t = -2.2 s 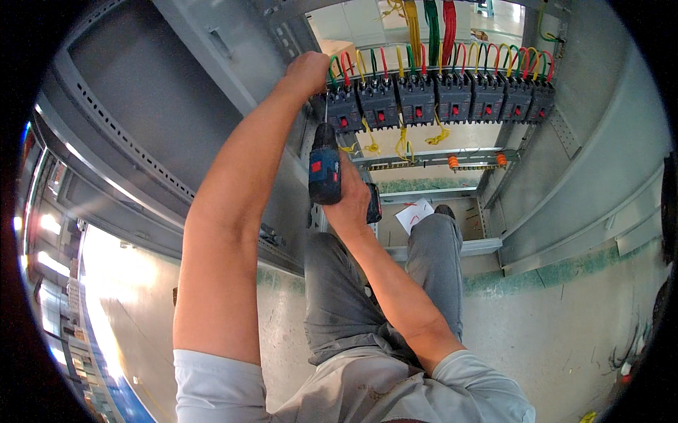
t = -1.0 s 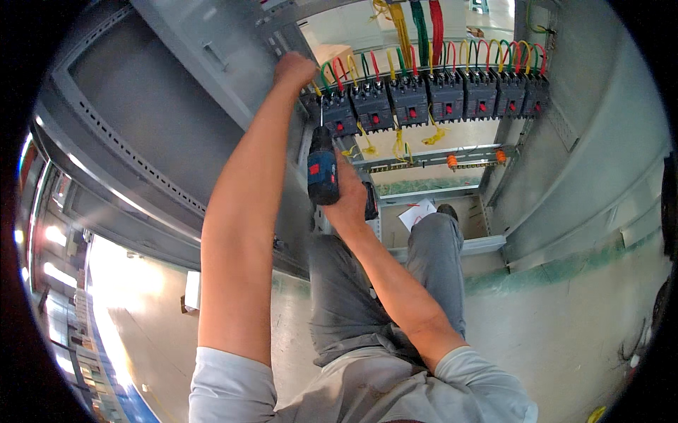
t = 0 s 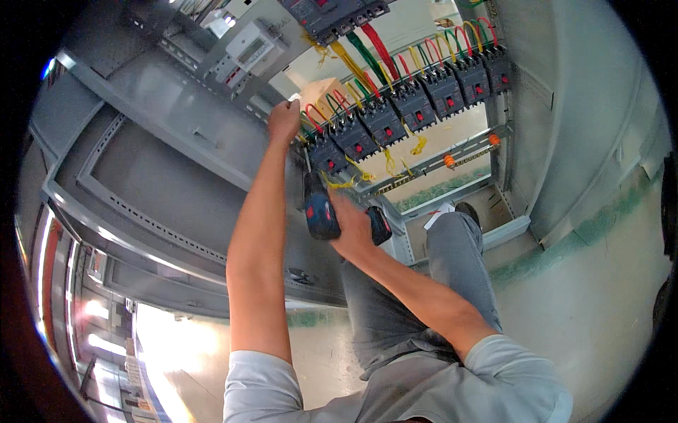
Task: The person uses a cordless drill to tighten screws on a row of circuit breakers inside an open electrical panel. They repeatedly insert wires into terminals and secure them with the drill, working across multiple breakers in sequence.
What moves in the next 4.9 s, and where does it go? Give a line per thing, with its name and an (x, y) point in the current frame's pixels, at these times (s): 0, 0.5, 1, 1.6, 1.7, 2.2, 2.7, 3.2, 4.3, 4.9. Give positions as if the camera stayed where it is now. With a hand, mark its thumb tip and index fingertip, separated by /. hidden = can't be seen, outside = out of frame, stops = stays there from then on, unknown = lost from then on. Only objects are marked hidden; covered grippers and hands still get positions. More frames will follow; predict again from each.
blue and black cordless drill: (322, 215) (387, 236) (384, 233) (390, 225) (390, 224) (390, 217) (385, 222) (383, 220) (390, 215) (398, 211)
left hand: (297, 99)/(292, 106) (324, 107)/(320, 121) (307, 140)/(306, 143) (315, 128)/(311, 134) (303, 137)/(307, 136) (297, 126)/(299, 129) (291, 154)/(302, 131) (292, 151)/(292, 134) (295, 143)/(301, 112) (306, 106)/(303, 114)
right hand: (322, 231)/(332, 188) (391, 247)/(382, 215) (390, 245)/(382, 206) (392, 240)/(388, 200) (392, 237)/(389, 199) (393, 227)/(389, 198) (390, 235)/(386, 203) (388, 232)/(384, 203) (392, 227)/(389, 202) (395, 230)/(397, 209)

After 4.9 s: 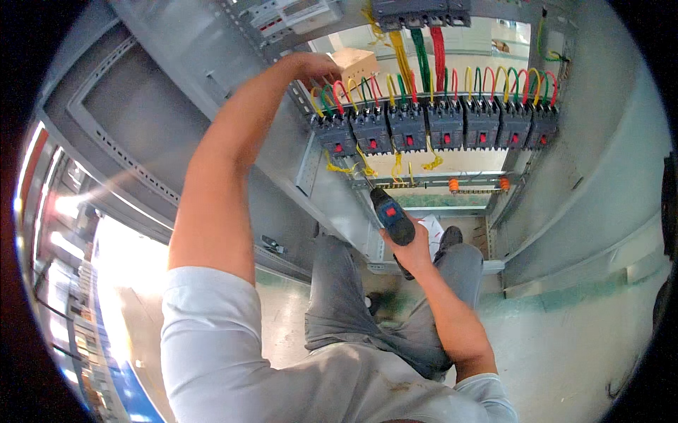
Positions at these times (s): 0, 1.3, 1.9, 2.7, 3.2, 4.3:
blue and black cordless drill: (393, 217) (423, 217) (466, 245) (464, 245) (452, 240) (448, 245)
left hand: (345, 77)/(338, 82) (349, 54)/(352, 76) (326, 56)/(329, 67) (323, 85)/(331, 93) (340, 99)/(338, 95) (346, 74)/(339, 79)
right hand: (383, 234)/(393, 213) (406, 230)/(411, 227) (447, 254)/(449, 247) (446, 253)/(449, 248) (435, 250)/(439, 245) (428, 251)/(434, 251)

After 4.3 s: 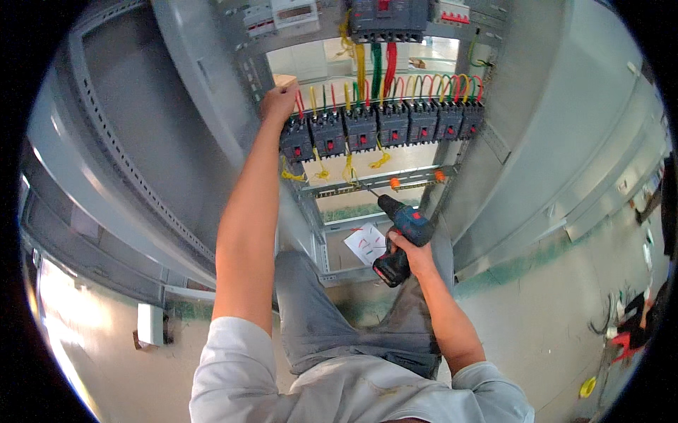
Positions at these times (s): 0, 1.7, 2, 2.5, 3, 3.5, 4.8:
blue and black cordless drill: (409, 226) (471, 259) (460, 275) (456, 305) (420, 387) outside (239, 392)
green plastic stool: hidden hidden hidden (361, 347) (326, 375) (317, 404) (198, 362)
left hand: (298, 85)/(288, 92) (359, 318)/(355, 311) (367, 341)/(368, 342) (359, 390)/(351, 392) (313, 405)/(307, 401) outside (192, 398)/(191, 398)
right hand: (392, 235)/(397, 235) (466, 261)/(463, 254) (455, 275)/(452, 271) (446, 302)/(442, 302) (410, 380)/(406, 378) (412, 420)/(411, 417) (230, 387)/(239, 385)

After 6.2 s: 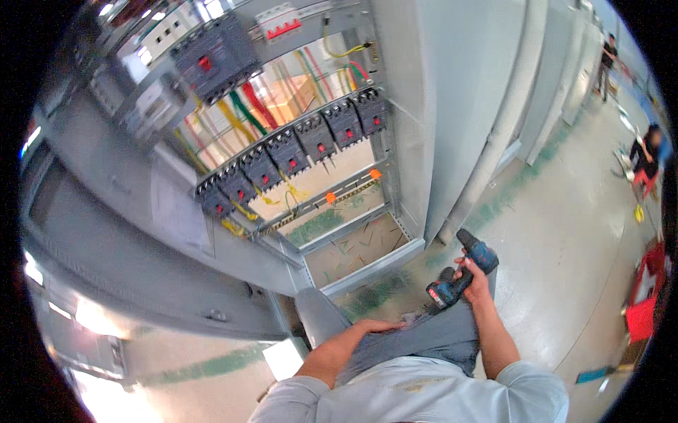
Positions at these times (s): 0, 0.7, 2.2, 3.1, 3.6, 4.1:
blue and black cordless drill: (475, 257) (469, 248) (418, 142) (423, 139) (422, 146) (424, 147)
left hand: (405, 323)/(403, 323) (399, 324)/(392, 327) (365, 75)/(347, 70) (366, 75)/(347, 67) (368, 82)/(350, 72) (367, 81)/(348, 68)
right hand: (467, 259)/(464, 251) (465, 246)/(459, 243) (400, 147)/(404, 146) (405, 144)/(409, 144) (404, 151)/(407, 147) (407, 151)/(407, 148)

